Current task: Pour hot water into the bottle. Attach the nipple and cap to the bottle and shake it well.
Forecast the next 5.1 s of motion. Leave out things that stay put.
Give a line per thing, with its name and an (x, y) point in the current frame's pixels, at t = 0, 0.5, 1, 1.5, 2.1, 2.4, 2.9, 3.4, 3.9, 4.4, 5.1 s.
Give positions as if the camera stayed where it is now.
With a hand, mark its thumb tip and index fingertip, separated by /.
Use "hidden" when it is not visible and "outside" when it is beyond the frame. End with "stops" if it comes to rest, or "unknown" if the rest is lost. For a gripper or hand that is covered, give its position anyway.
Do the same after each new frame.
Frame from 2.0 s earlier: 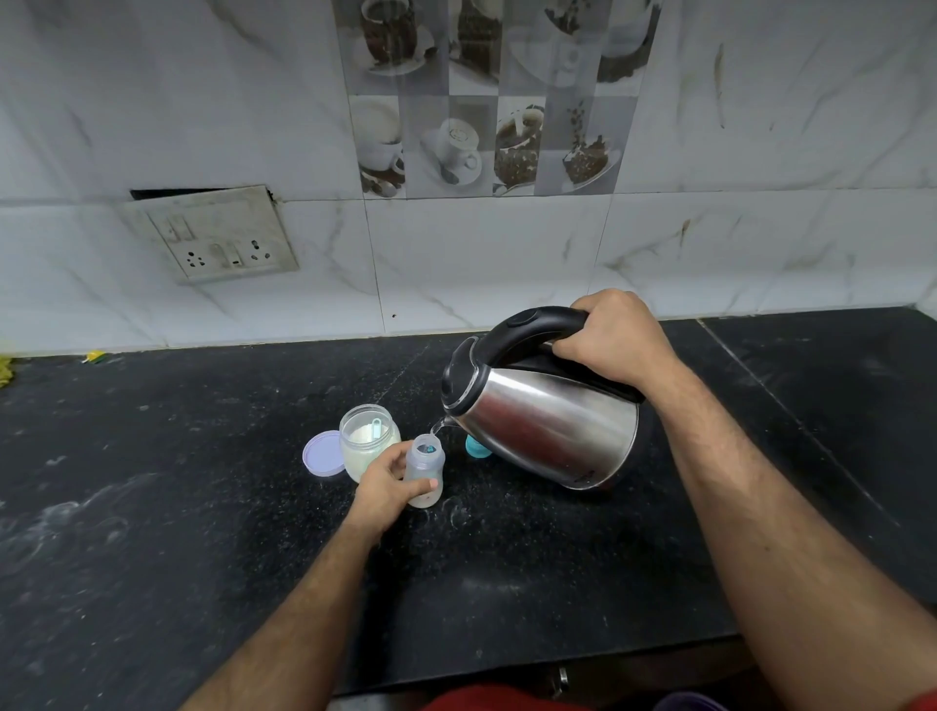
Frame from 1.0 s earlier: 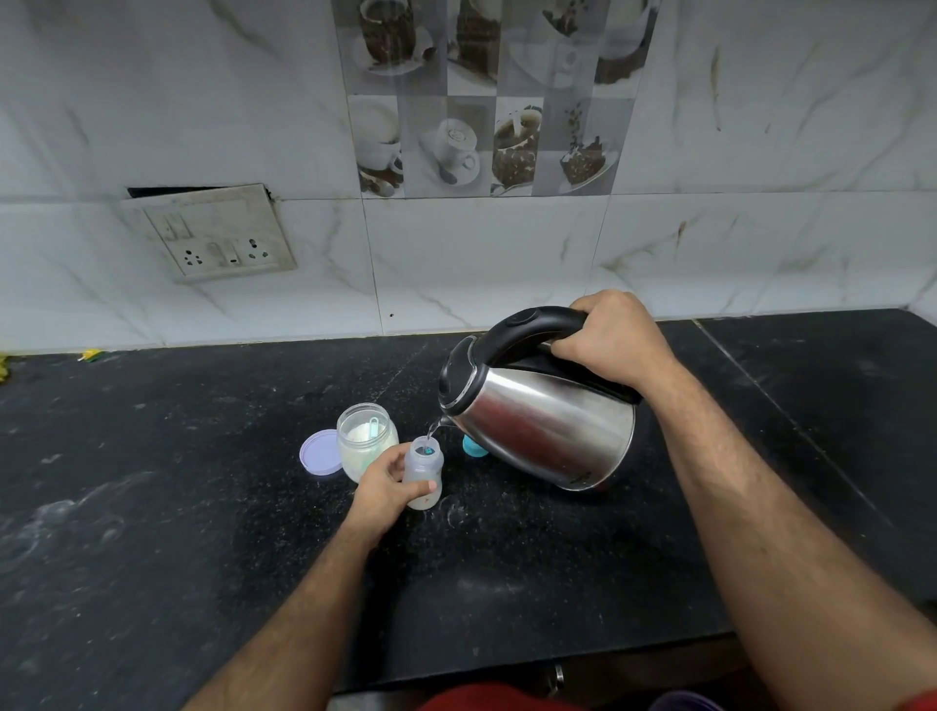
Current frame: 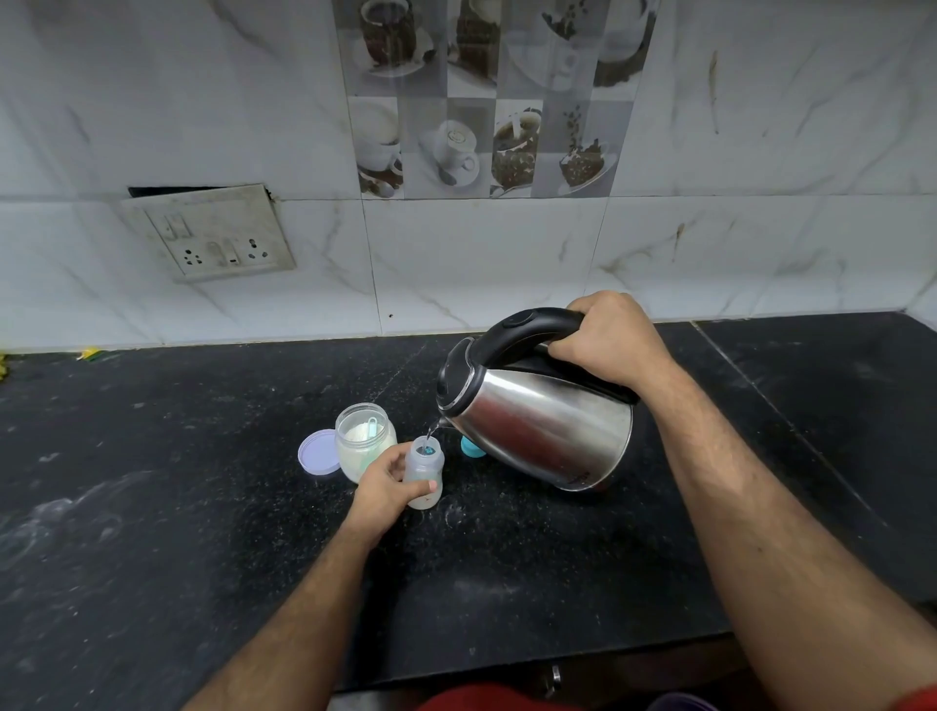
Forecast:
stainless steel electric kettle: (539, 415) (539, 415) (538, 416) (534, 418) (532, 393) (520, 338) (483, 308) (471, 338) (471, 352) stops
translucent baby bottle: (425, 475) (422, 476) (423, 475) (427, 469) (440, 454) (440, 452) (443, 456) (440, 456) (443, 453) (443, 463) (434, 502)
left hand: (435, 491)/(423, 452) (434, 492)/(421, 454) (434, 491)/(422, 453) (439, 485)/(425, 447) (451, 469)/(437, 434) (453, 467)/(438, 433) (455, 470)/(440, 437) (451, 473)/(435, 441) (452, 471)/(437, 437) (454, 478)/(438, 442) (446, 521)/(431, 479)
right hand: (555, 347)/(573, 349) (553, 347)/(571, 349) (550, 349)/(567, 351) (548, 353)/(571, 357) (565, 335)/(581, 336) (577, 288)/(591, 283) (536, 298)/(546, 288) (521, 341)/(527, 323) (521, 348)/(523, 332) (500, 414)/(499, 404) (472, 452)/(476, 430)

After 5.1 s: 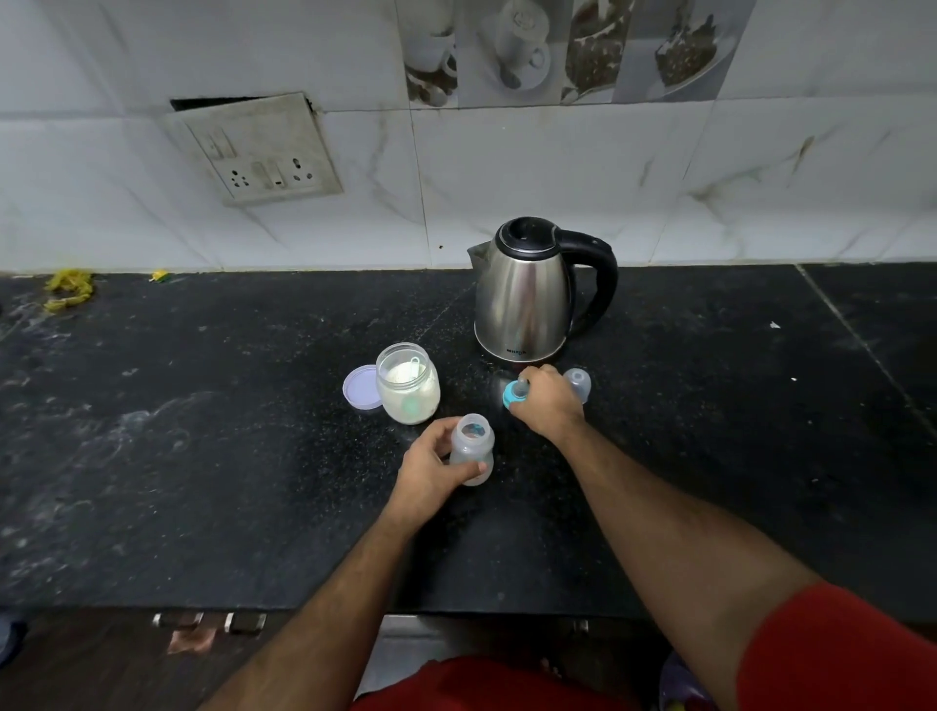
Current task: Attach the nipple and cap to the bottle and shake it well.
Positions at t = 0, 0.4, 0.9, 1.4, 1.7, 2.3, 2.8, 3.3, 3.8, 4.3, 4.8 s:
translucent baby bottle: (471, 450) (492, 456) (498, 450) (496, 452) (496, 454) (496, 454) (497, 454) (497, 456) (487, 452) (495, 455) (496, 456)
bottle nipple with teal ring: (515, 393) (541, 396) (507, 419) (503, 424) stops
left hand: (482, 471)/(470, 427) (506, 478)/(495, 435) (509, 469)/(497, 433) (508, 469)/(496, 433) (507, 468)/(497, 434) (508, 470)/(497, 433) (509, 471)/(495, 434) (508, 469)/(498, 435) (501, 461)/(497, 435) (508, 469)/(498, 435) (509, 470)/(499, 434)
right hand: (516, 400)/(523, 377) (533, 411)/(544, 392) (500, 439)/(497, 404) (497, 439)/(498, 428) (483, 435)/(510, 420) (492, 441)/(512, 423) (501, 454)/(490, 417) (481, 449)/(506, 413) (478, 429)/(505, 413) (486, 447)/(490, 423) (482, 447)/(491, 416)

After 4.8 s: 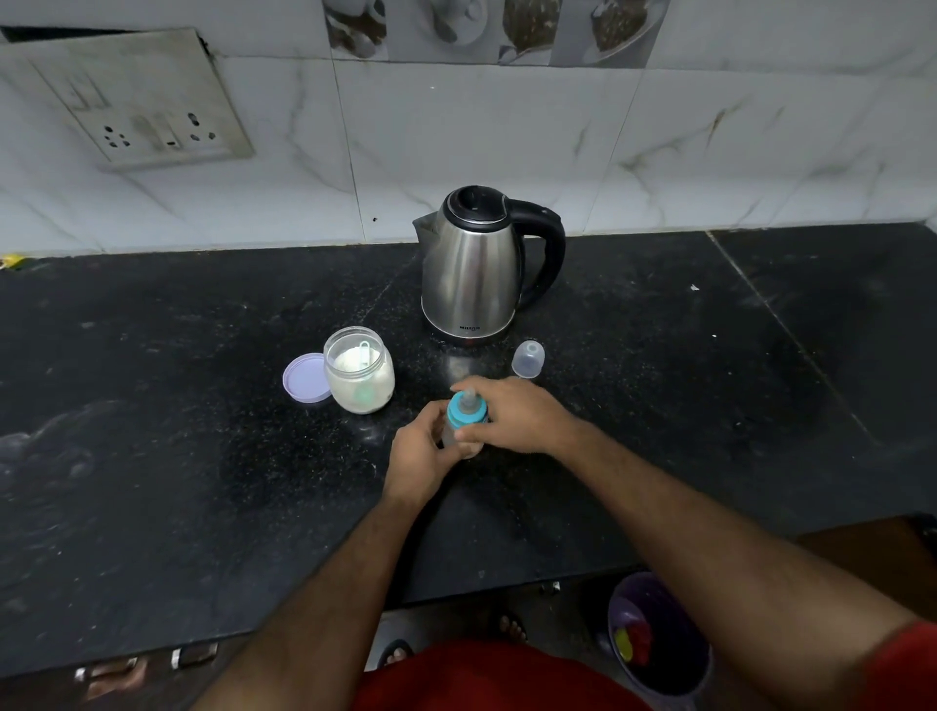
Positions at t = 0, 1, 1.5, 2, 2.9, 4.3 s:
translucent baby bottle: (464, 437) (465, 436) (468, 432) (471, 434) (452, 459) (451, 463)
bottle nipple with teal ring: (467, 408) (466, 408) (467, 407) (467, 408) (454, 436) (457, 436)
clear plastic bottle cap: (529, 359) (529, 359) (530, 358) (526, 356) (461, 420) (458, 420)
left hand: (479, 449)/(465, 414) (482, 452)/(461, 411) (486, 449)/(460, 401) (483, 445)/(461, 403) (474, 469)/(451, 428) (463, 474)/(447, 425)
right hand: (452, 430)/(455, 397) (497, 404)/(496, 372) (527, 370)/(539, 322) (530, 364)/(533, 349) (464, 447)/(455, 389) (450, 454)/(474, 374)

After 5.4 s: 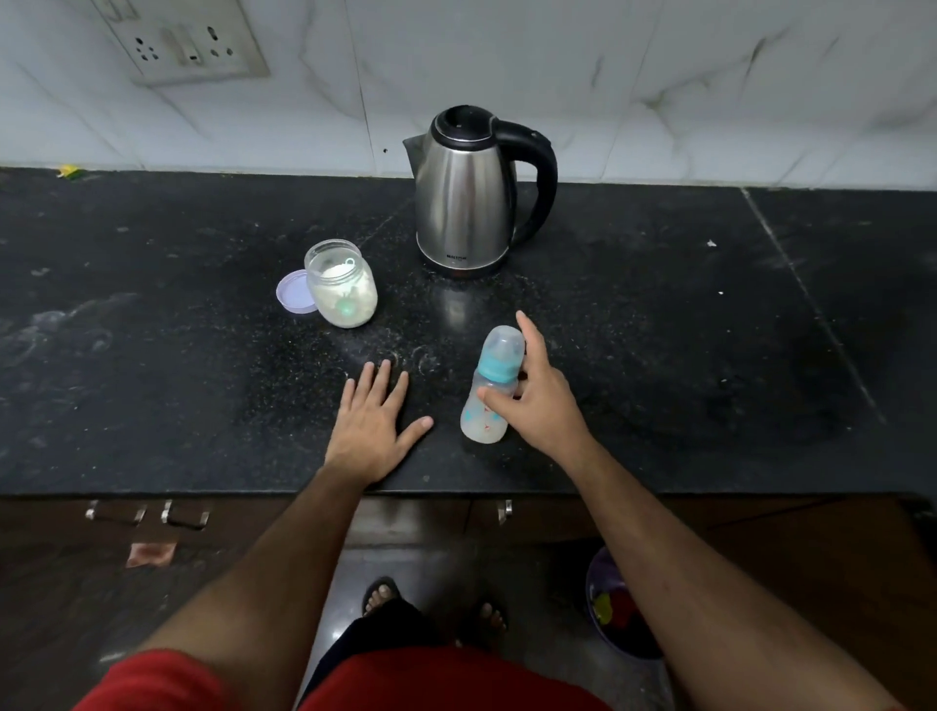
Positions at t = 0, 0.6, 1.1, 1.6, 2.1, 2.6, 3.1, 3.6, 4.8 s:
translucent baby bottle: (488, 409) (512, 335) (535, 305) (489, 359) (507, 382) (538, 333) (505, 387) (513, 391) (536, 363)
bottle nipple with teal ring: (498, 368) (554, 287) (587, 256) (529, 291) (531, 307) (589, 288) (539, 315) (547, 320) (585, 311)
clear plastic bottle cap: (504, 346) (567, 273) (601, 246) (539, 273) (539, 284) (599, 279) (551, 295) (557, 300) (599, 299)
right hand: (481, 393)/(518, 310) (541, 297)/(580, 261) (577, 271)/(591, 240) (527, 306)/(543, 258) (530, 323)/(542, 267) (582, 303)/(580, 273) (538, 334)/(550, 279) (548, 338)/(555, 286) (579, 326)/(587, 289)

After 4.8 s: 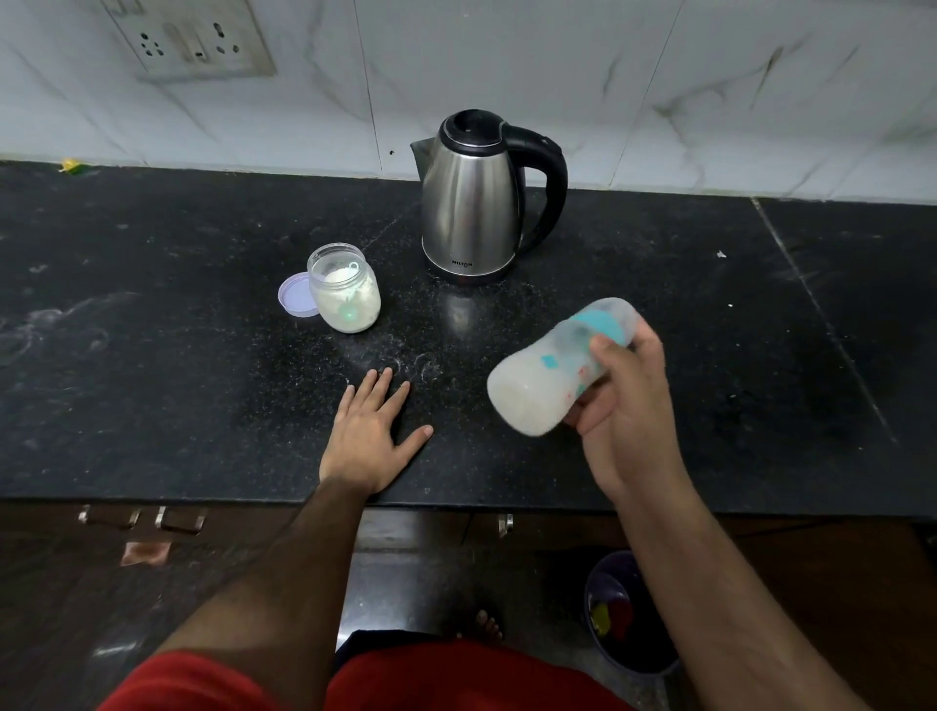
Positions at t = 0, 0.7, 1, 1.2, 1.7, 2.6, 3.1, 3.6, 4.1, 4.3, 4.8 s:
translucent baby bottle: (545, 380) (508, 417) (493, 436) (535, 375) (493, 422) (498, 416) (523, 389) (545, 363) (548, 365) (508, 408) (532, 374)
bottle nipple with teal ring: (597, 327) (549, 346) (529, 362) (595, 323) (542, 353) (553, 353) (584, 332) (614, 312) (620, 314) (569, 347) (601, 323)
clear plastic bottle cap: (612, 315) (563, 321) (543, 335) (613, 311) (564, 325) (576, 325) (605, 310) (639, 293) (647, 295) (592, 324) (626, 304)
right hand: (592, 344)/(599, 304) (539, 368)/(566, 304) (521, 386)/(544, 315) (575, 339)/(601, 301) (528, 380)/(579, 306) (530, 380)/(584, 305) (565, 356)/(613, 293) (593, 330)/(640, 280) (597, 332)/(645, 283) (553, 371)/(600, 306) (587, 343)/(630, 287)

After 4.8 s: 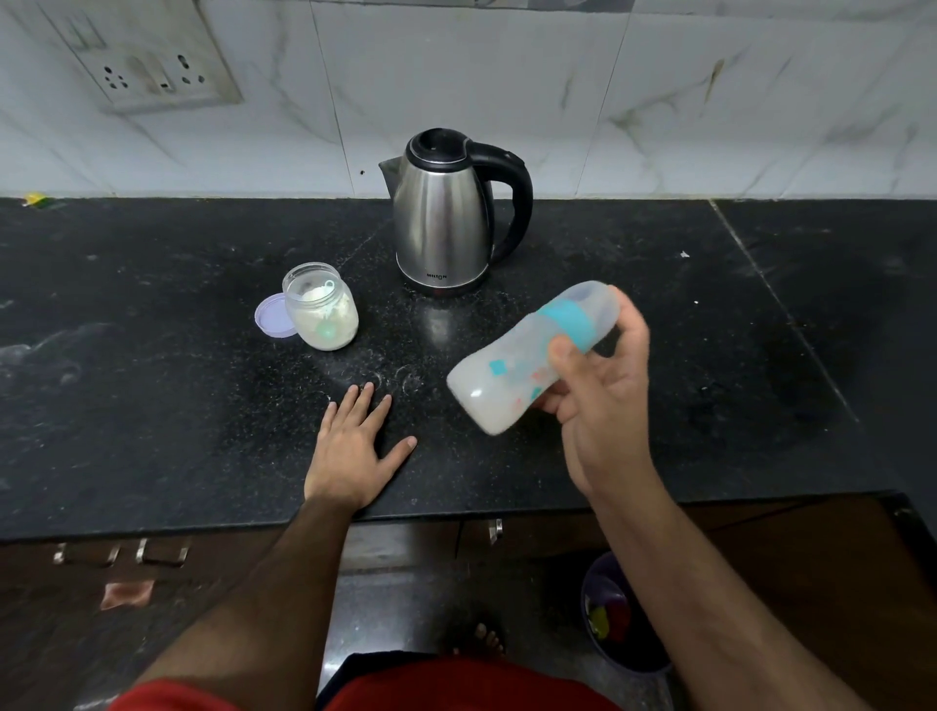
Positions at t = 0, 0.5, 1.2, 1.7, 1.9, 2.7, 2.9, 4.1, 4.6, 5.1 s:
translucent baby bottle: (505, 377) (512, 373) (492, 395) (504, 372) (469, 428) (481, 415) (506, 379) (499, 409) (495, 412) (486, 367)
bottle nipple with teal ring: (567, 324) (574, 320) (549, 338) (566, 317) (518, 356) (530, 343) (564, 321) (546, 338) (525, 351) (503, 307)
clear plastic bottle cap: (589, 305) (596, 303) (570, 316) (588, 298) (538, 330) (549, 318) (585, 299) (565, 311) (540, 319) (513, 276)
left hand: (410, 436)/(384, 393) (411, 435)/(384, 393) (409, 435)/(383, 392) (409, 436)/(383, 393) (407, 437)/(383, 392) (409, 437)/(384, 392) (409, 436)/(384, 393) (409, 437)/(384, 393) (412, 406)/(408, 393) (458, 328)/(476, 318)
right hand: (554, 343)/(592, 289) (550, 338)/(596, 292) (530, 354)/(573, 300) (550, 336)/(588, 285) (506, 379)/(544, 311) (516, 364)/(553, 299) (551, 337)/(585, 282) (538, 363)/(569, 288) (514, 385)/(531, 326) (495, 344)/(505, 287)

